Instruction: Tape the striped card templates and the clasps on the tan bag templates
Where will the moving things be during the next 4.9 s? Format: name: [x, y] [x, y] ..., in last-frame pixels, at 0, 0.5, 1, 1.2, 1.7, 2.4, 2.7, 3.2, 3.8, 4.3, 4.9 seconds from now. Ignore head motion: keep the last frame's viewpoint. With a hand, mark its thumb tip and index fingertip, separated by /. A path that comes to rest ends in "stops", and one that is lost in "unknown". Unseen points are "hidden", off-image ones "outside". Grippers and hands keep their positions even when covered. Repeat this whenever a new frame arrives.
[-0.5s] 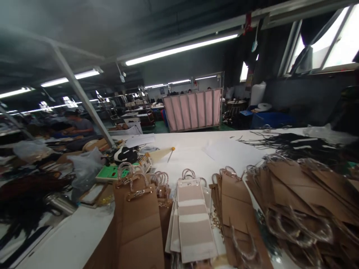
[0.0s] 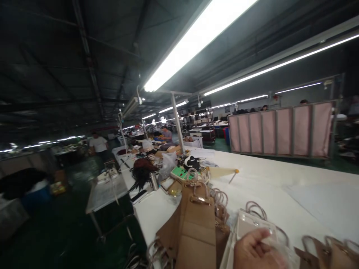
masking tape strip: hidden [214, 181] outside outside [286, 266] [260, 263] [258, 266] [258, 267] [265, 264] outside outside
left hand: [278, 259]/[262, 230] [200, 131]/[218, 129] outside outside [286, 266]/outside [267, 247]/[270, 254] [264, 251]/[267, 256] [266, 250]/[263, 247] [276, 255]/[275, 259] [270, 253]/[272, 261] [264, 258]/[264, 264]

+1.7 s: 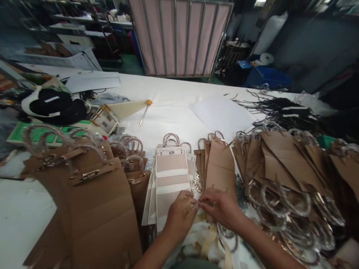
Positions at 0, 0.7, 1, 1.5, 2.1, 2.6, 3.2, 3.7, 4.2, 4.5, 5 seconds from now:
masking tape strip: [197, 205] [176, 204] [174, 203] [174, 204] [180, 211] [180, 211] [176, 205] [176, 202] [179, 205] [182, 202] [180, 190]
left hand: [198, 205]/[199, 207] [180, 182]/[182, 185] [178, 184]/[179, 184] [179, 184]/[176, 177] [188, 190]/[187, 193] [183, 189]/[184, 194] [178, 189]/[178, 194] [179, 186]/[178, 190] [177, 182]/[177, 194] [184, 195]/[185, 186] [180, 190]/[183, 190]
right hand: [202, 204]/[199, 205] [183, 151]/[183, 153] [181, 151]/[181, 152] [183, 145]/[184, 145] [189, 186]/[188, 187] [184, 161]/[185, 164] [171, 151]/[171, 153] [174, 150]/[174, 144] [181, 187]/[181, 188] [186, 188]/[186, 191] [183, 184]/[182, 187]

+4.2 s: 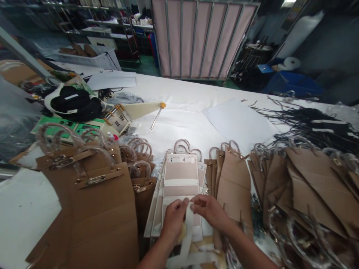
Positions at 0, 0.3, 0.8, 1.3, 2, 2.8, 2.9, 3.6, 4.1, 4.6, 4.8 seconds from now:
masking tape strip: [188, 228] [191, 226] [189, 210] [176, 223] [175, 218] [184, 230] [190, 239] outside [194, 216] [182, 225] [184, 216]
striped card template with handle: [182, 193] [182, 193] [182, 193] [182, 193] [182, 193] [199, 204] [207, 211] [212, 220] stops
left hand: [187, 199]/[185, 212] [195, 217]/[195, 205] [190, 209]/[193, 209] [179, 199]/[182, 202] [177, 196]/[180, 198] [187, 218]/[188, 214] [193, 230]/[194, 221] [209, 260]/[210, 240] [196, 218]/[198, 221] [190, 197]/[192, 202] [188, 195]/[188, 200]
right hand: [191, 206]/[191, 206] [197, 209]/[196, 211] [194, 203]/[192, 206] [175, 162]/[175, 165] [172, 155]/[173, 152] [220, 186]/[217, 183] [236, 203]/[232, 198] [219, 256]/[208, 243] [204, 214]/[202, 215] [193, 171]/[193, 175] [193, 157]/[194, 161]

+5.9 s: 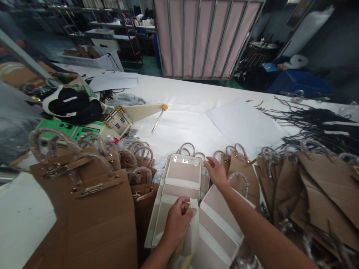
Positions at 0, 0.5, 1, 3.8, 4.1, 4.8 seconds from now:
masking tape strip: [190, 232] [198, 252] [189, 240] hidden [179, 235] [182, 223]
left hand: [195, 210]/[191, 200] [204, 227]/[206, 215] [192, 210]/[195, 217] unknown
right hand: [205, 163]/[205, 161] [208, 219]/[202, 218] [199, 202]/[198, 204] unknown

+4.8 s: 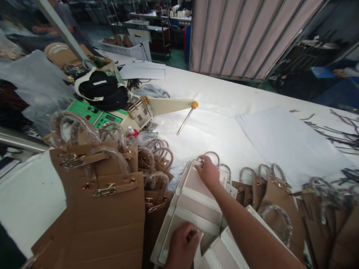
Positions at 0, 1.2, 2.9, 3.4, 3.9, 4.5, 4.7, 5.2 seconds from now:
masking tape strip: [198, 253] outside hidden hidden hidden hidden hidden outside
striped card template with handle: [238, 250] outside outside hidden hidden hidden hidden hidden
striped card template with handle: [196, 209] [196, 209] outside hidden hidden hidden hidden hidden
left hand: [198, 232]/[197, 240] [197, 232]/[195, 230] unknown
right hand: [198, 164]/[199, 160] outside outside unknown

